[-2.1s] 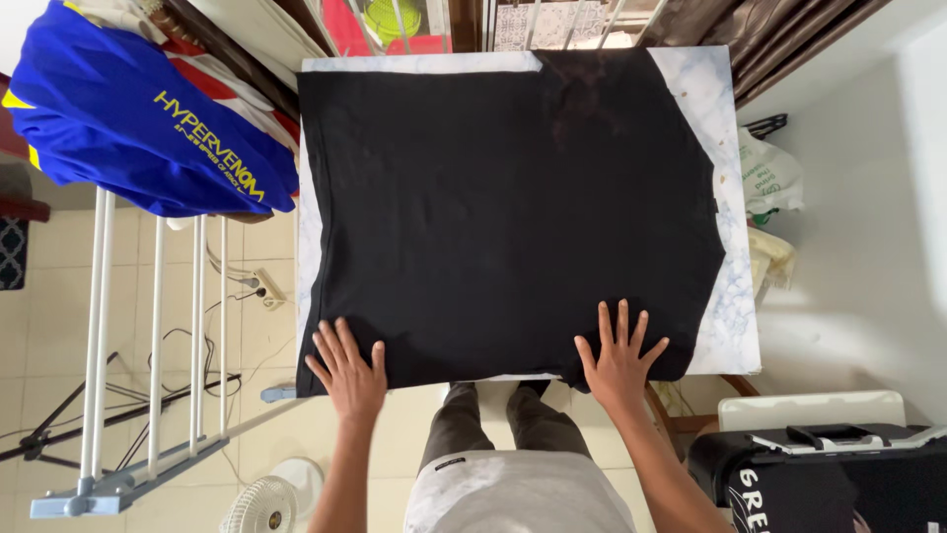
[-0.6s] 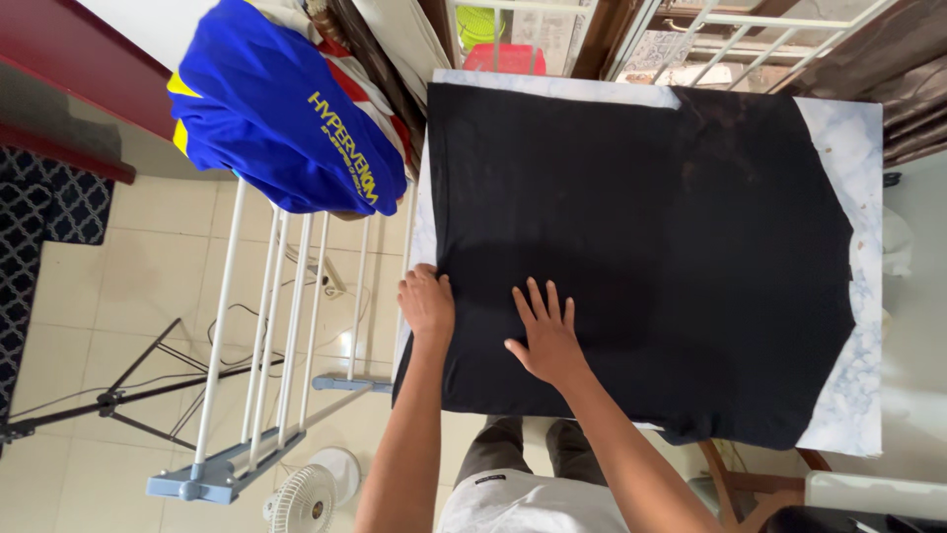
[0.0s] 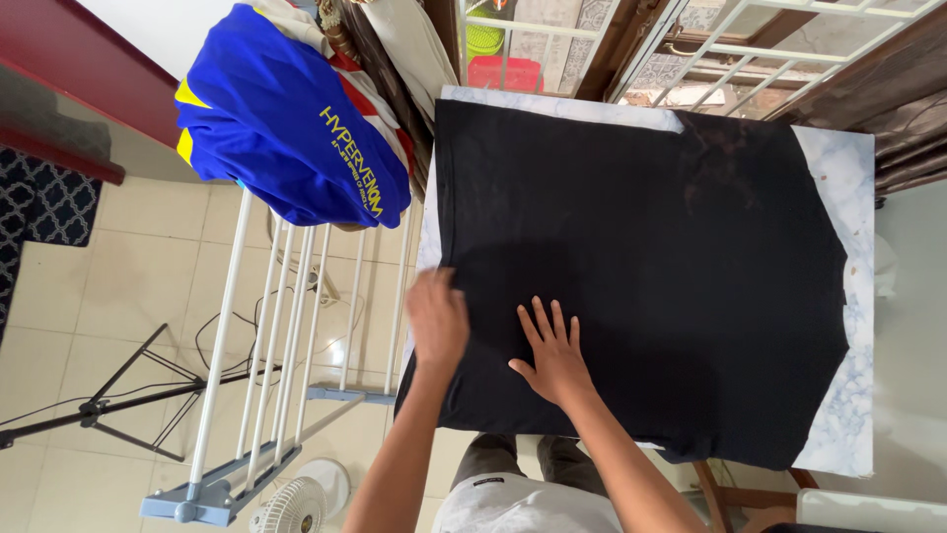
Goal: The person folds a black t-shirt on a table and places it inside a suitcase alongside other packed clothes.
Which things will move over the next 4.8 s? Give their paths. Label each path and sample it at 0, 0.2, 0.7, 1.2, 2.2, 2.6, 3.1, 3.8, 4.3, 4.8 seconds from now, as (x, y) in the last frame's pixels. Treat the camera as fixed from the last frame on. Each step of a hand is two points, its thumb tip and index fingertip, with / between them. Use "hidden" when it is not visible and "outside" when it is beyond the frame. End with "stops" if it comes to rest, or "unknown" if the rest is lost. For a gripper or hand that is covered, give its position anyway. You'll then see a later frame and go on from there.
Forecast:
left hand: (458, 294)/(447, 269) (492, 309)/(480, 272) (513, 361)/(496, 325) (476, 372)/(435, 345) (584, 292)/(579, 250) (501, 250)/(489, 215) (594, 238)/(594, 196) (577, 208)/(576, 166) (530, 177)/(524, 141) (522, 159)/(521, 125)
right hand: (510, 362)/(522, 308) (510, 365)/(522, 308) (513, 369)/(524, 315) (575, 371)/(600, 330) (623, 305)/(646, 276) (632, 298)/(651, 272) (608, 230)/(624, 203) (605, 223)/(621, 196) stops

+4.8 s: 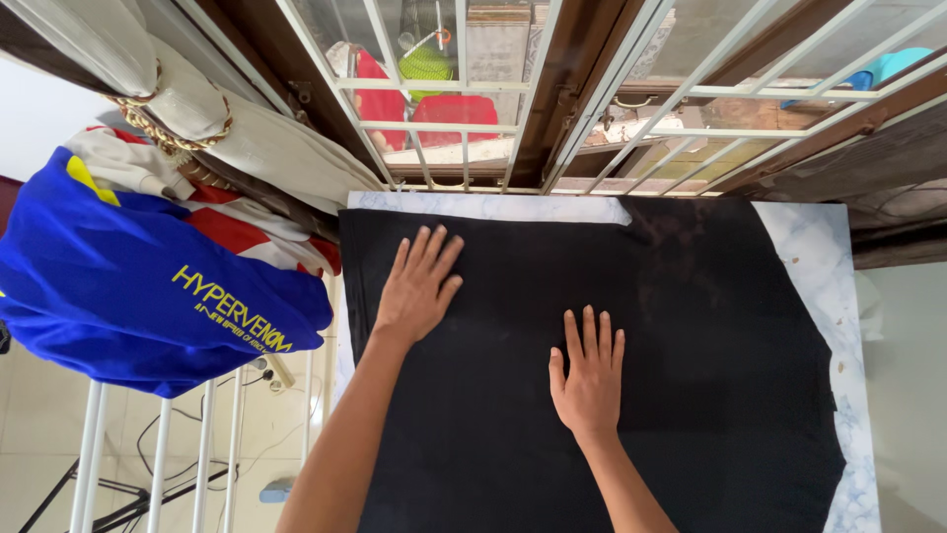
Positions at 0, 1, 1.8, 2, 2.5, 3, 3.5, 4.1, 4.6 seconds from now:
left hand: (461, 278)/(456, 237) (572, 341)/(562, 301) (575, 342)/(567, 300) (576, 341)/(566, 299) (568, 344)/(558, 302) (626, 481)/(613, 433) (486, 512)/(455, 480) outside/(375, 531) (535, 528)/(519, 483)
right hand: (554, 348)/(571, 314) (592, 329)/(599, 293) (733, 312)/(746, 274) (799, 322)/(836, 290) (815, 418)/(847, 384) (718, 485)/(742, 450) (698, 519)/(722, 483) outside/(786, 531) outside/(565, 524)

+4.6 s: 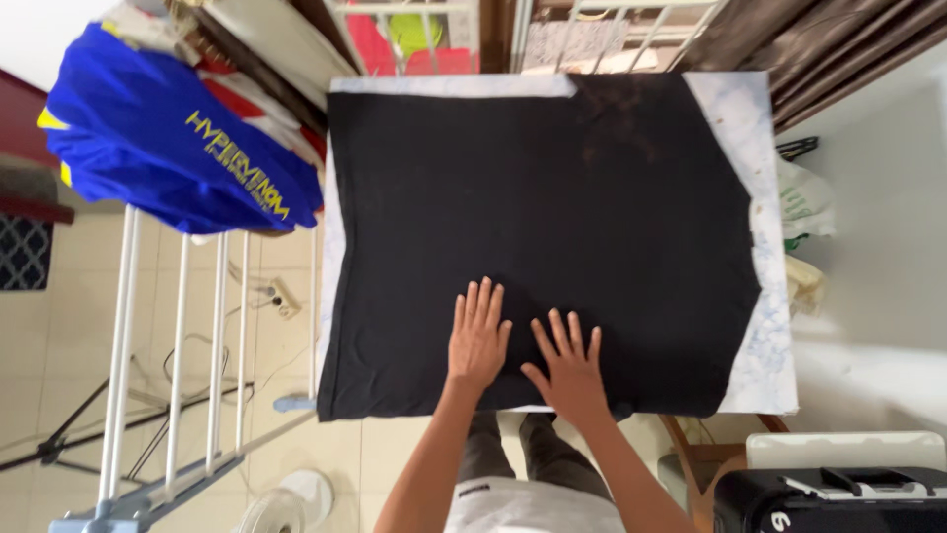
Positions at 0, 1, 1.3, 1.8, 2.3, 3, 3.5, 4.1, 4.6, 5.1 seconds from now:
black t-shirt: (536, 249) (536, 249) (536, 249) (536, 249) (536, 249) (540, 255) (549, 258) (541, 256) (546, 260) (546, 266)
left hand: (511, 321)/(497, 286) (376, 305)/(353, 274) (373, 353)/(360, 324) (451, 421)/(452, 397) (444, 418)/(446, 409) (441, 424)/(441, 417) (378, 427)/(383, 395) (356, 428)/(361, 405) (353, 424)/(359, 413) (346, 413)/(353, 400)
right hand: (523, 368)/(538, 324) (537, 345)/(556, 309) (612, 370)/(631, 342) (658, 423)/(654, 375) (676, 428)/(662, 391) (490, 434)/(491, 410) (494, 415)/(494, 412) (675, 433)/(686, 403) (704, 437)/(701, 419) (721, 408)/(719, 398)

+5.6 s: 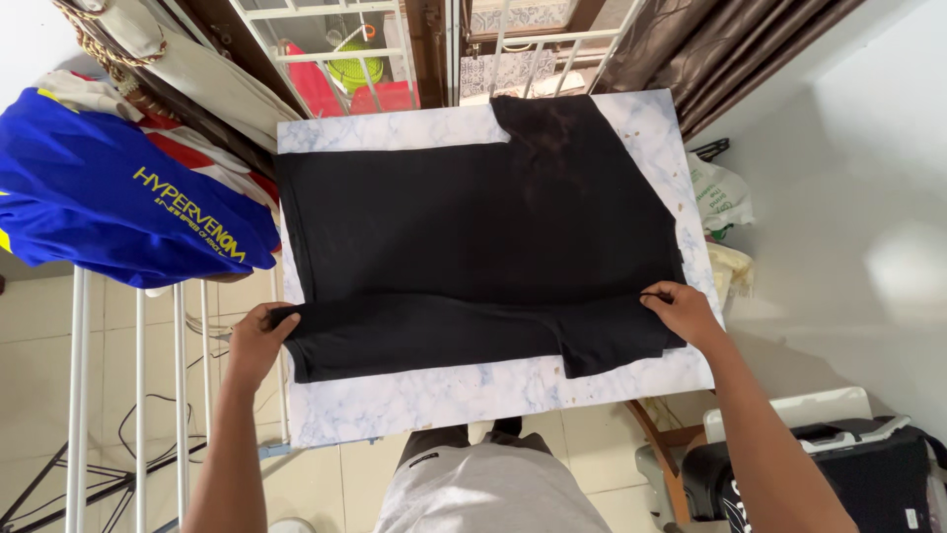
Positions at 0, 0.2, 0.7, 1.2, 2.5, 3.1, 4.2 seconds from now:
left hand: (295, 317)/(291, 310) (293, 304)/(290, 298) (297, 297)/(282, 285) (411, 330)/(390, 297) (415, 323)/(388, 292) (341, 313)/(312, 292) (538, 351)/(520, 314)
right hand: (645, 300)/(646, 297) (643, 292)/(643, 289) (621, 270)/(625, 261) (512, 287)/(515, 282) (454, 351)/(483, 291) (457, 349)/(483, 291) (655, 352)/(671, 317)

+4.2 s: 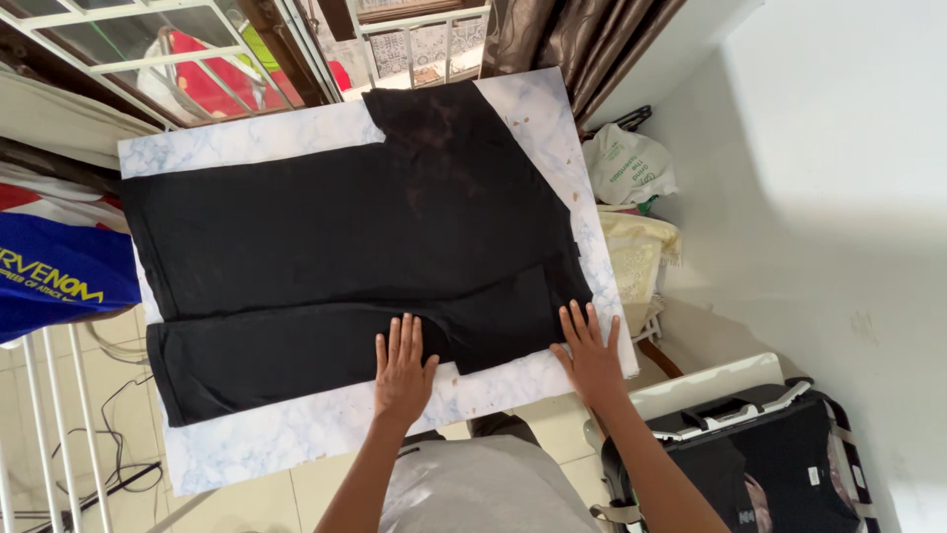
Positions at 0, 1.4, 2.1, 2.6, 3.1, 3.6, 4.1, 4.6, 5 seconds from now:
left hand: (437, 356)/(415, 320) (429, 265)/(430, 263) (422, 258)/(422, 254) (435, 289)/(434, 285) (450, 340)/(441, 339) (450, 318)/(447, 298) (449, 299)/(442, 288) (468, 319)/(461, 293) (479, 332)/(452, 291)
right hand: (555, 344)/(567, 307) (542, 241)/(537, 247) (526, 220)/(521, 226) (545, 254)/(539, 258) (546, 318)/(545, 319) (541, 276)/(546, 283) (532, 258)/(539, 271) (539, 269)/(541, 267) (499, 297)/(506, 263)

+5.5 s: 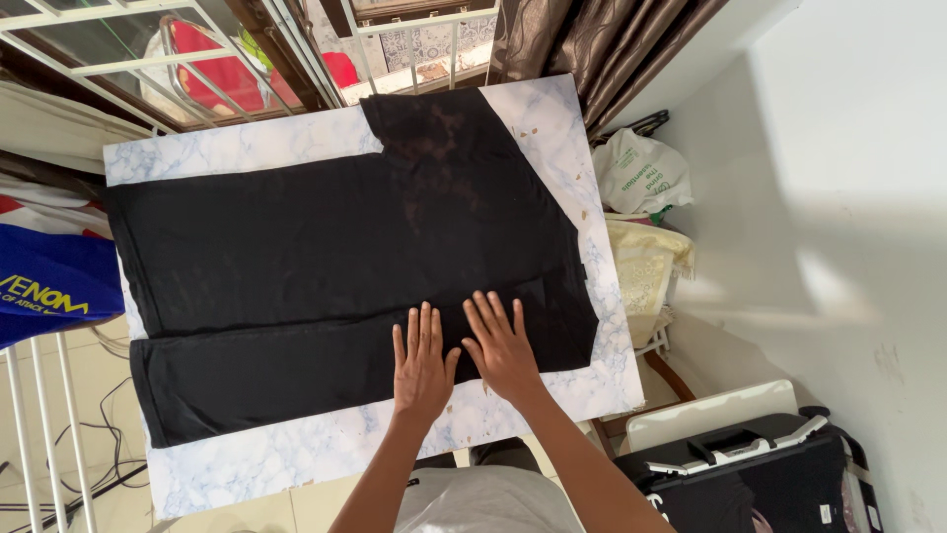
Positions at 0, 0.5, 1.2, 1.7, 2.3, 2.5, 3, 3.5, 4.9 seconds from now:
left hand: (458, 347)/(433, 312) (477, 365)/(442, 312) (482, 380)/(439, 312) (432, 366)/(399, 327) (342, 385)/(295, 359) (332, 383)/(292, 359) (243, 281)/(229, 250) (181, 225)/(182, 176) (148, 226)/(148, 217)
right hand: (464, 338)/(470, 301) (479, 333)/(478, 297) (485, 353)/(481, 317) (511, 350)/(520, 312) (497, 356)/(505, 315) (494, 349)/(501, 313) (454, 208)/(453, 172) (433, 142)/(409, 80) (468, 169)/(469, 157)

